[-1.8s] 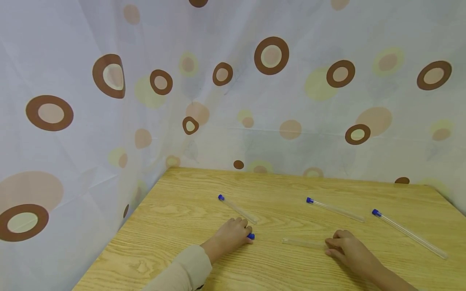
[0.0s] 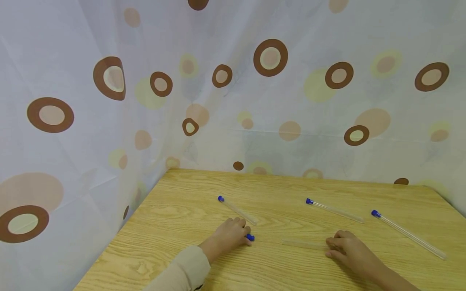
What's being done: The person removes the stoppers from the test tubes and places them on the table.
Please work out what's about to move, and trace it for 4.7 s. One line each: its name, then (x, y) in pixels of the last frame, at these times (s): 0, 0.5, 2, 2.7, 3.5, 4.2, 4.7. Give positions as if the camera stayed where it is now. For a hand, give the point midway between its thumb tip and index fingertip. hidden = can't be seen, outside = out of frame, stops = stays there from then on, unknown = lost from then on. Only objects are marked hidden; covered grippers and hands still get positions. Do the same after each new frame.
left hand: (254, 235) (254, 236) (248, 230) (239, 220) (234, 212) (235, 210) (232, 208)
right hand: (326, 245) (327, 246) (322, 236) (305, 229) (286, 224) (273, 222) (266, 222)

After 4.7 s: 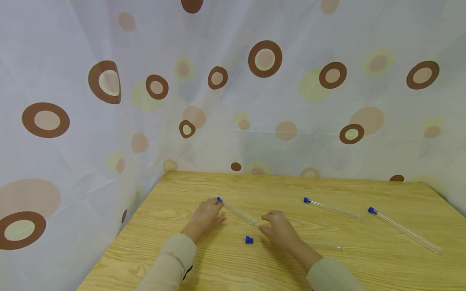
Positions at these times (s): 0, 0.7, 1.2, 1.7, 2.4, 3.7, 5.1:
blue stopper: (219, 200) (219, 200) (219, 200) (219, 200) (219, 200) (219, 205) (225, 211)
clear test tube: (238, 213) (238, 213) (238, 213) (239, 213) (237, 213) (241, 213) (248, 214)
left hand: (230, 209) (226, 207) (221, 205) (222, 206) (223, 205) (223, 208) (231, 210)
right hand: (264, 222) (258, 219) (256, 218) (256, 220) (254, 221) (262, 218) (270, 216)

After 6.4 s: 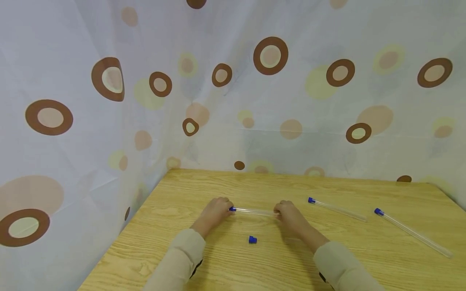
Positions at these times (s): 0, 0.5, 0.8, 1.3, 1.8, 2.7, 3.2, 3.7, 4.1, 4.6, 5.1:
blue stopper: (232, 209) (237, 210) (240, 212) (245, 212) (249, 214) (257, 216) (263, 216) (267, 217) (269, 218) stops
clear test tube: (258, 212) (263, 213) (267, 214) (274, 214) (278, 217) (287, 218) (294, 219) (299, 222) (302, 223) stops
left hand: (239, 209) (243, 210) (246, 211) (251, 211) (255, 214) (262, 216) (268, 216) (271, 216) (273, 217) stops
right hand: (279, 213) (284, 214) (288, 215) (294, 214) (298, 218) (308, 219) (314, 221) (318, 222) (318, 223) (321, 224) (320, 227)

